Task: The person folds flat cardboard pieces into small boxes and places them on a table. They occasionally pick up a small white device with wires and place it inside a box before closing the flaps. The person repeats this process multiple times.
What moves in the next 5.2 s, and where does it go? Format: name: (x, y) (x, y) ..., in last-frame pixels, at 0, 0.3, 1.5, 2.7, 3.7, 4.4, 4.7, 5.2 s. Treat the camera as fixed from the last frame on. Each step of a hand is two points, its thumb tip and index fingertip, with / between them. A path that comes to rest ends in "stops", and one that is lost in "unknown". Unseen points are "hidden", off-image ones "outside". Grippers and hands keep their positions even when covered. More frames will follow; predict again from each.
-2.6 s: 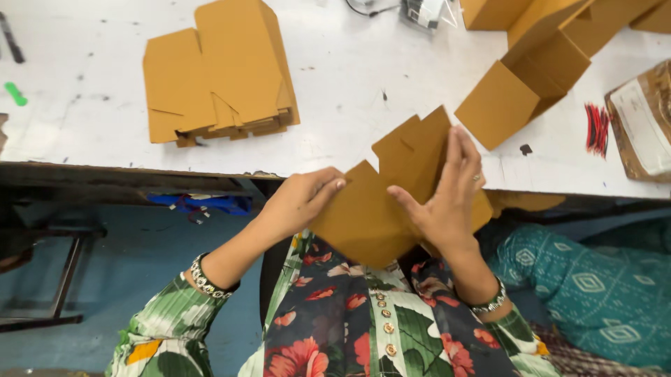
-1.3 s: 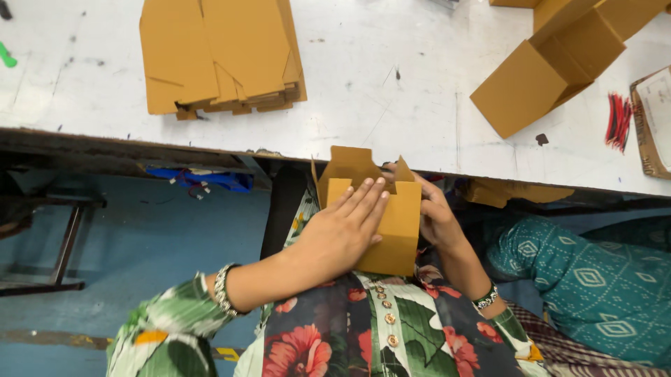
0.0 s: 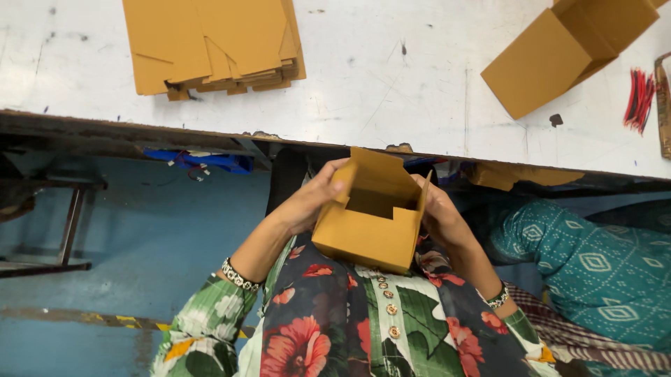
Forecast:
brown cardboard box: (371, 217) (368, 221) (367, 225) (370, 232) (352, 228) (549, 64) (566, 51) (564, 61)
left hand: (344, 187)/(355, 165) (360, 212)/(357, 176) (361, 211)/(368, 188) (363, 206)/(364, 190) (309, 190)/(323, 189) (313, 172)/(316, 165) (319, 193)/(324, 183) (348, 211)/(358, 195)
right hand: (426, 195)/(398, 183) (416, 209)/(397, 189) (396, 222)/(380, 181) (391, 215)/(384, 194) (408, 213)/(406, 183) (484, 103)/(497, 90) (526, 60)/(571, 30) (415, 246)/(414, 252)

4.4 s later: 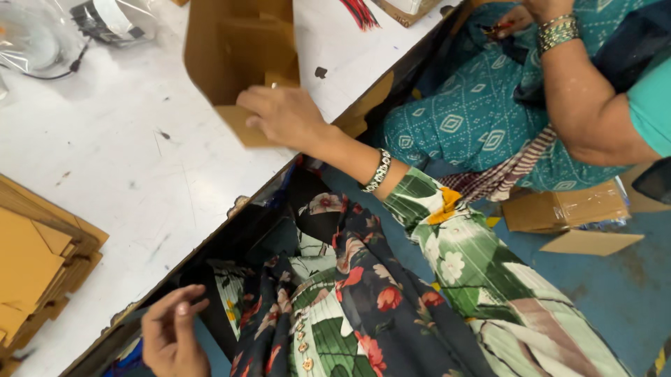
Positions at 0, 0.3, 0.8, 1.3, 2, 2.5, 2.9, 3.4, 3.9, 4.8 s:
brown cardboard box: (246, 63) (252, 39) (259, 54) stops
left hand: (183, 301)/(182, 292) (213, 303)/(210, 289) (251, 287)/(248, 266) (257, 297)/(252, 272) (266, 287)/(262, 259) (272, 290)/(262, 265) (102, 328)/(86, 316) (103, 298)/(81, 290) (256, 290)/(240, 282) (247, 305)/(237, 305)
right hand: (249, 121)/(245, 105) (243, 64)/(240, 21) (352, 227)/(358, 230) (356, 252)/(352, 246) (363, 236)/(358, 236) (387, 244)/(385, 243) (330, 217)/(337, 214) (304, 227)/(306, 229) (277, 307)/(253, 269) (285, 324)/(254, 285)

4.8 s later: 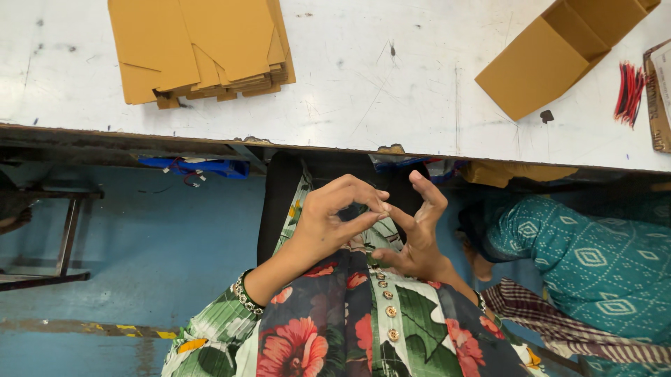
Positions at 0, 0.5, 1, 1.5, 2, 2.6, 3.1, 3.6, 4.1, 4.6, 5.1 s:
left hand: (381, 215)/(379, 207) (377, 217)/(374, 207) (377, 213)/(372, 205) (377, 213)/(375, 203) (372, 220)/(370, 212) (374, 216)/(366, 209) (372, 211)/(369, 193) stops
right hand: (372, 254)/(385, 206) (371, 262)/(380, 207) (366, 261)/(380, 203) (365, 245)/(380, 202) (361, 257)/(376, 208) (361, 259)/(376, 204) (392, 221)/(404, 214) (411, 218)/(409, 215) (413, 224)/(413, 221) (450, 268)/(474, 308) (448, 288)/(473, 321)

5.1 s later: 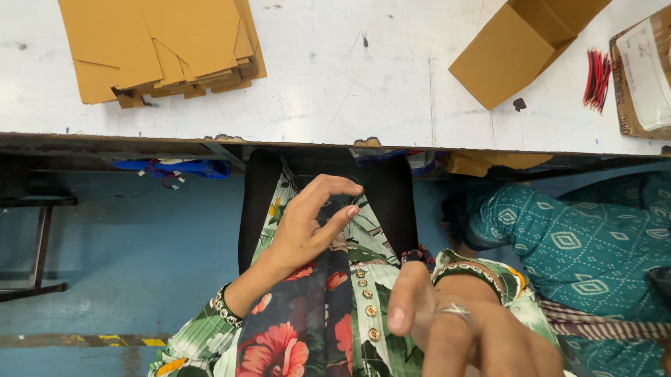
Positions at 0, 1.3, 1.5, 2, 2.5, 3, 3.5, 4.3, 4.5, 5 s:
left hand: (356, 210)/(355, 192) (357, 211)/(356, 192) (356, 209)/(355, 189) (356, 210)/(355, 192) (345, 205)/(341, 187) (351, 206)/(348, 185) (356, 208)/(354, 194) (362, 222)/(365, 211) (360, 223)/(361, 211) (358, 224)/(356, 218)
right hand: (433, 290)/(458, 323) (434, 304)/(461, 326) (447, 307)/(471, 318) (421, 289)/(451, 328) (405, 241)/(407, 235) (390, 225)/(401, 221) (395, 222)/(390, 218) (375, 221)/(377, 216) (373, 222)/(375, 218) (369, 226)/(371, 223)

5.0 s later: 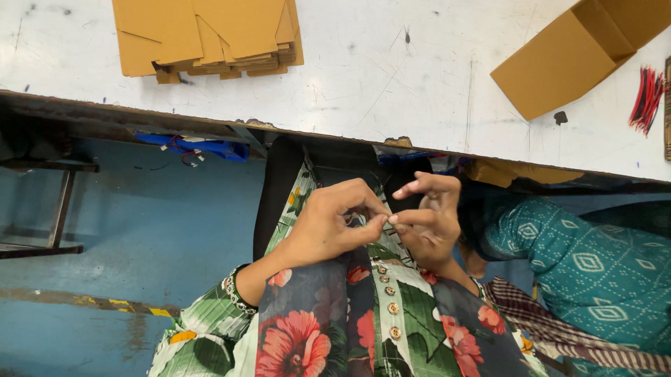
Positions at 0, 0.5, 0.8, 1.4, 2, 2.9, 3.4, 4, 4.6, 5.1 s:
brown cardboard box: (566, 52) (566, 52) (566, 52) (566, 52) (566, 52) (566, 52) (566, 52) (604, 4) outside outside
brown cardboard box: hidden hidden outside outside outside outside outside outside (352, 81) (406, 145)
left hand: (382, 221)/(381, 214) (289, 121)/(283, 124) (200, 71)/(186, 60) (185, 53)/(173, 49) (210, 81)/(186, 39) (217, 59)/(204, 25) unknown
right hand: (391, 224)/(394, 221) (401, 211)/(406, 213) (401, 210)/(401, 213) (379, 211)/(385, 207) (366, 214)/(363, 195) (360, 221)/(369, 217) (477, 162)/(477, 163) (546, 40)/(613, 25) (549, 18)/outside (460, 110)/(463, 101)

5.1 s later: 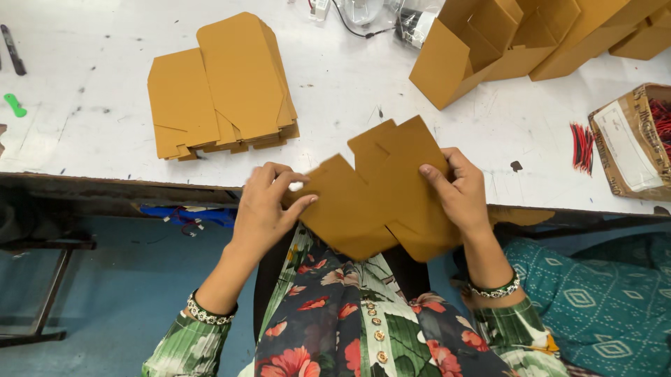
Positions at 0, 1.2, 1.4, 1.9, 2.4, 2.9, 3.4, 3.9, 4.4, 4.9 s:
brown cardboard box: (380, 194) (353, 229) (349, 232) (349, 238) (344, 240) (339, 246) (368, 249) (375, 258) (363, 258) (365, 262)
left hand: (315, 199)/(303, 180) (342, 234)/(340, 214) (354, 236)/(350, 218) (347, 224)/(341, 215) (340, 231)/(334, 219) (342, 277)/(340, 237) (324, 219)/(339, 206) (355, 246)/(359, 224) (339, 250)/(354, 215) (340, 261)/(350, 215)
right hand: (422, 166)/(424, 159) (385, 204)/(378, 183) (393, 208)/(370, 196) (393, 210)/(375, 206) (387, 215)/(375, 203) (388, 219)/(374, 202) (427, 208)/(396, 203) (385, 247)/(384, 212) (382, 249)/(381, 212) (385, 253)/(384, 220)

